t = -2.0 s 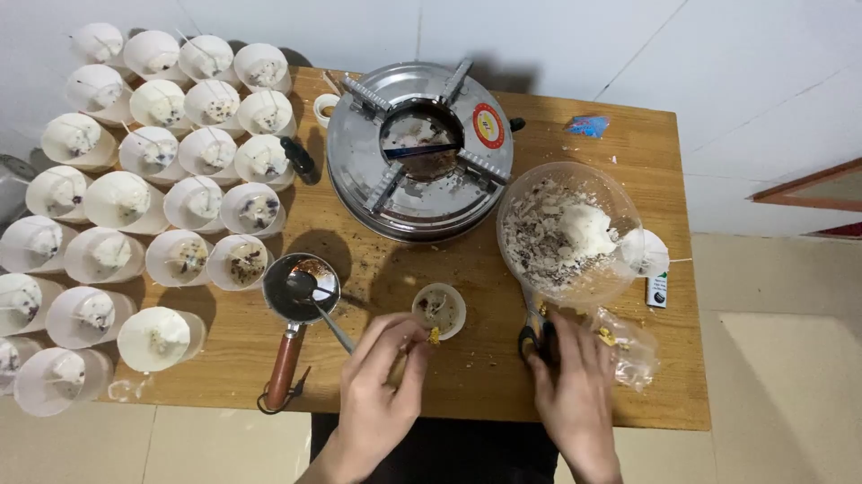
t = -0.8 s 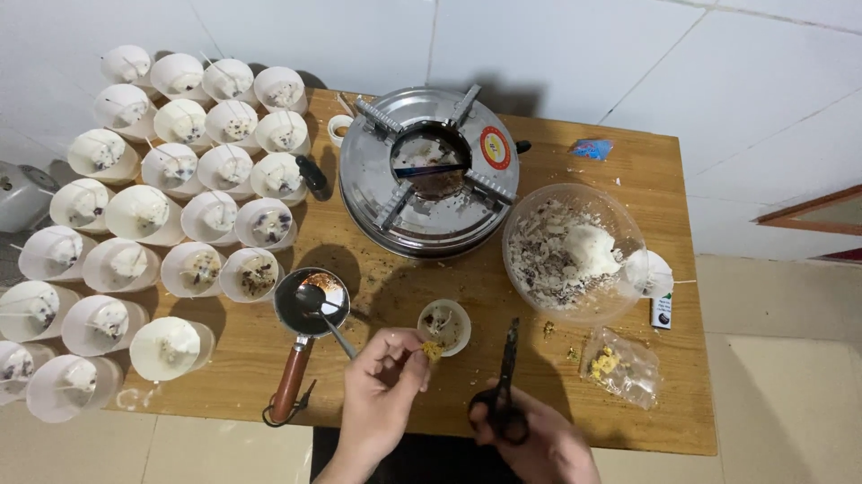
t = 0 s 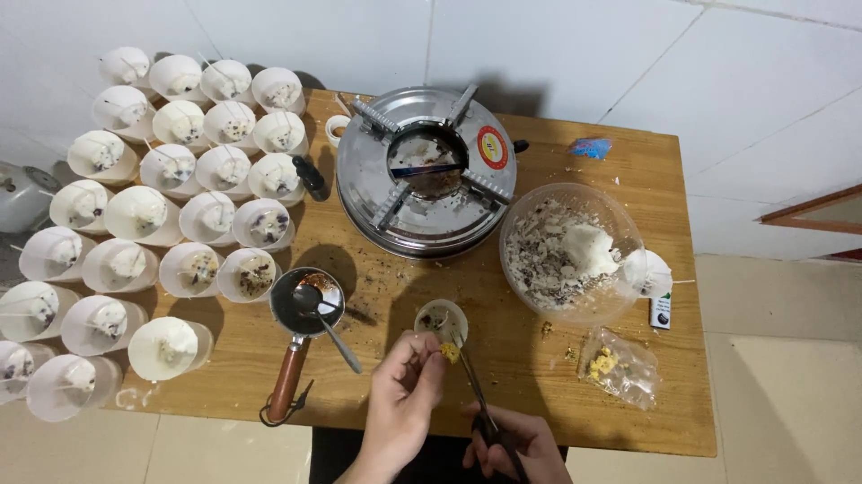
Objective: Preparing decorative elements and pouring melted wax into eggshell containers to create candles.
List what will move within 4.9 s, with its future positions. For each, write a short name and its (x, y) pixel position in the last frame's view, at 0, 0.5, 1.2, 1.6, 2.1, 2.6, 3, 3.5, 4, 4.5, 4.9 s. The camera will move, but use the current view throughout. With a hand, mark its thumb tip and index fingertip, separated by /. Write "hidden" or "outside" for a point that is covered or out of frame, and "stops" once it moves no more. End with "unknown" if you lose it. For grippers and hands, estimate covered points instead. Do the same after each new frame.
yellow dried flower: (450, 352) (441, 348) (437, 342) stops
left hand: (438, 355)/(441, 368) (433, 352)/(439, 355) stops
right hand: (489, 449)/(462, 411) (479, 441)/(459, 413) (471, 439)/(456, 413) (473, 437)/(460, 415) (473, 440)/(460, 415) (476, 446)/(460, 416) (471, 439)/(460, 414) (474, 437)/(461, 412) stops

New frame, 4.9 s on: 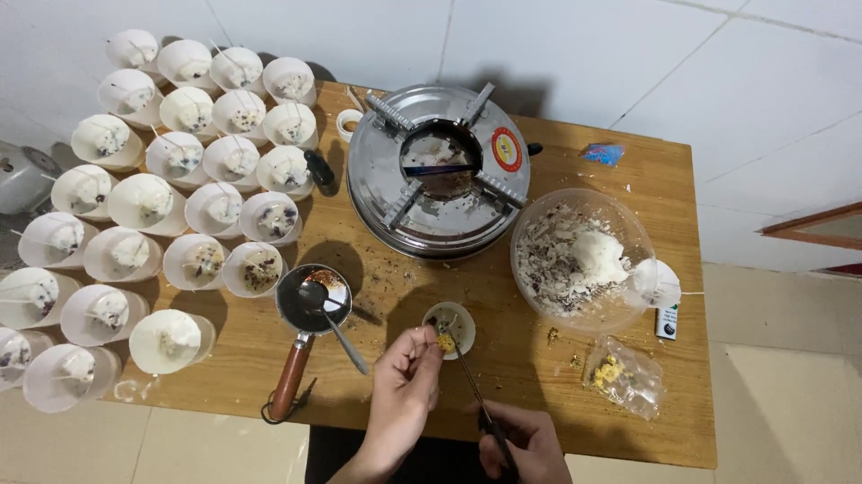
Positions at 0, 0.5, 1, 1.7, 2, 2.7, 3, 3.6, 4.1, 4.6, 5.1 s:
black-handled scissors: (481, 402) (479, 400) (480, 400) (480, 401) (480, 400) (481, 405) (482, 403) (547, 372) (536, 361) (525, 341) (525, 341)
yellow dried flower: (446, 342) (445, 342) (445, 343) (444, 342) (443, 342) (443, 342) (445, 342) (468, 364) (472, 367) (512, 407) (571, 350)
left hand: (437, 348)/(445, 353) (436, 348)/(444, 349) (436, 348)/(445, 349) (435, 347)/(443, 349) (435, 347)/(443, 349) (435, 347)/(445, 348) (435, 348)/(446, 347) (458, 367)/(467, 375) (462, 370)/(470, 373) (506, 404)/(511, 406) (490, 414)/(500, 410)
right hand: (479, 437)/(465, 412) (481, 440)/(466, 413) (478, 439)/(468, 412) (481, 441)/(467, 411) (482, 439)/(470, 408) (477, 441)/(467, 412) (479, 441)/(470, 409) (547, 402)/(551, 375) (550, 393)/(554, 356) (512, 415)/(500, 394) (631, 390)/(636, 385)

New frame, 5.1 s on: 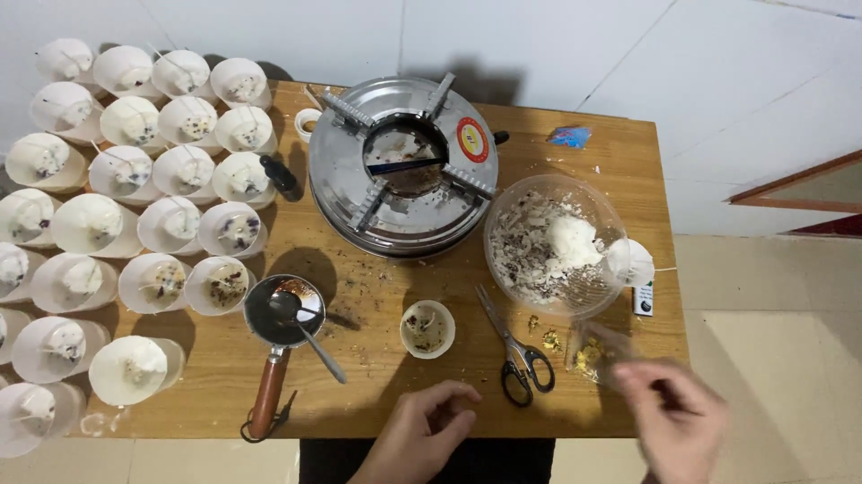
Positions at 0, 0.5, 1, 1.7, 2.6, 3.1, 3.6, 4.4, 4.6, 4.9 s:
left hand: (473, 413)/(483, 407) (434, 464)/(487, 417) (510, 427)/(511, 372) (471, 388)/(502, 351) (490, 414)/(507, 413) (469, 412)/(485, 408) (483, 388)/(479, 375) (449, 373)/(470, 379) (451, 375)/(478, 374) (452, 378)/(482, 370)
right hand: (611, 375)/(614, 370) (510, 402)/(510, 375) unknown

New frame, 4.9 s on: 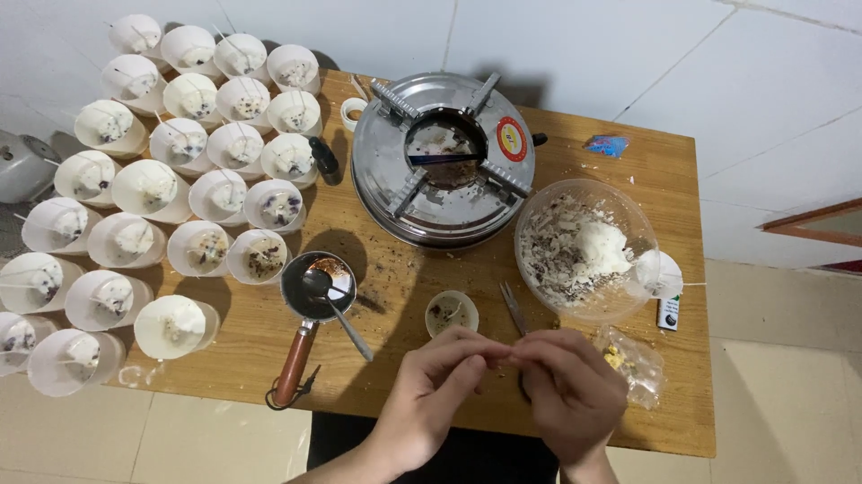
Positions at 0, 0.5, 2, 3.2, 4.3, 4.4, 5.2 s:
small saucepan with wooden handle: (319, 286) (319, 286) (319, 286) (319, 286) (414, 254) (441, 223) (477, 191)
metal spoon: (338, 313) (338, 313) (338, 313) (338, 313) (555, 234) (630, 211) (595, 232)
left hand: (482, 359)/(511, 355) (497, 360)/(494, 336) (500, 385)/(524, 371) (328, 418)/(323, 406) (378, 332)/(379, 328) (396, 299)/(400, 298) (421, 248)/(428, 242)
right hand: (518, 348)/(515, 352) (523, 353)/(496, 348) (556, 368)/(558, 366) (545, 371)/(557, 377) (673, 278)/(620, 284) (700, 223)/(662, 229) (628, 235)/(603, 236)

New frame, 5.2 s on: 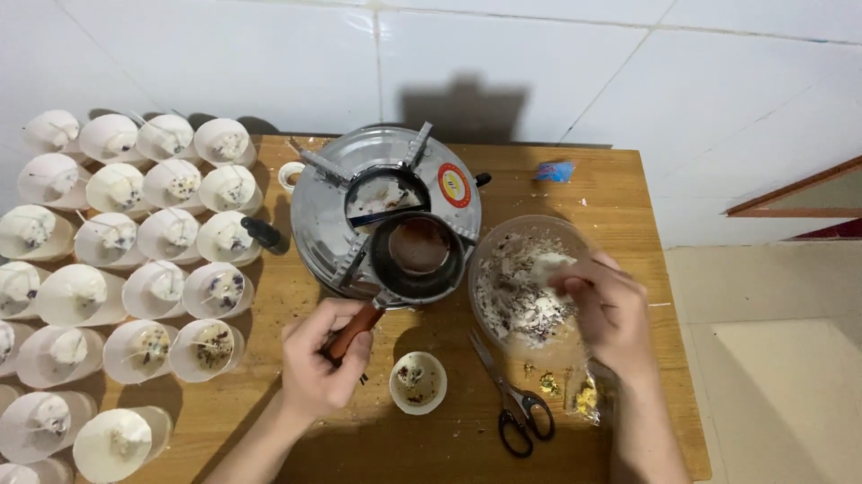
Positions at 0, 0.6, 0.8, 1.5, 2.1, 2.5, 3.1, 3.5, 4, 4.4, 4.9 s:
small saucepan with wooden handle: (418, 257) (419, 258) (420, 259) (424, 263) (440, 275) (467, 308) (470, 310) (454, 288) (453, 287) (452, 288) (459, 297)
metal spoon: (545, 280) (557, 289) (549, 284) (544, 290) (560, 289) (581, 299) (524, 314) (568, 275) (544, 291) (538, 298) (585, 301)
left hand: (364, 332)/(372, 323) (369, 331)/(372, 326) (370, 331)/(373, 327) (372, 333)/(375, 329) (381, 340)/(388, 333) (400, 362)/(405, 352) (400, 366)/(407, 354) (391, 351)/(398, 340) (390, 350)/(395, 341) (390, 351)/(396, 341) (395, 356)/(403, 348)
right hand: (580, 276)/(556, 281) (591, 264)/(573, 281) (585, 264)/(565, 273) (581, 266)/(562, 276) (616, 259)/(595, 270) (662, 277)/(638, 291) (606, 329)/(576, 333) (613, 268)/(596, 269) (580, 273)/(561, 287) (583, 269)/(566, 285) (668, 277)/(644, 290)

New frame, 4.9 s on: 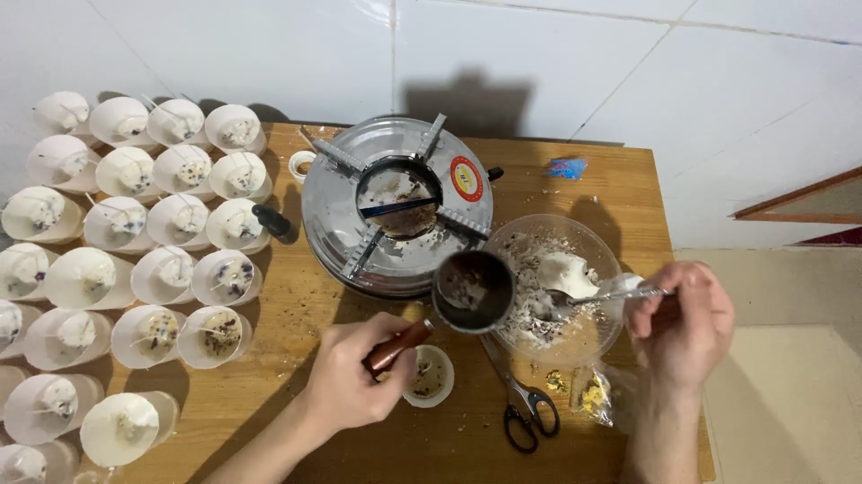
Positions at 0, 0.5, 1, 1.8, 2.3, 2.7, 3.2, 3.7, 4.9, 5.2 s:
small saucepan with wooden handle: (473, 290) (484, 306) (471, 291) (481, 309) (489, 318) (486, 313) (391, 338) (293, 330) (337, 335) (337, 330)
metal spoon: (599, 298) (540, 310) (587, 294) (605, 296) (533, 336) (500, 358) (428, 382) (336, 353) (366, 359) (367, 352)
left hand: (407, 347)/(415, 340) (415, 357)/(421, 348) (406, 349)/(415, 337) (409, 362)/(414, 356) (413, 364)/(422, 361) (408, 357)/(409, 360) (332, 423)/(341, 419) (269, 428)/(273, 410) (304, 413)/(313, 405) (305, 402)/(314, 393)
right hand: (685, 276)/(659, 289) (605, 330)/(582, 338) (650, 278)/(634, 290) (708, 304)/(678, 305) (585, 394)/(592, 381) (728, 385)/(682, 378) (650, 361)/(612, 343) (403, 431)/(391, 353) (416, 411)/(443, 318) (428, 409)/(442, 326)

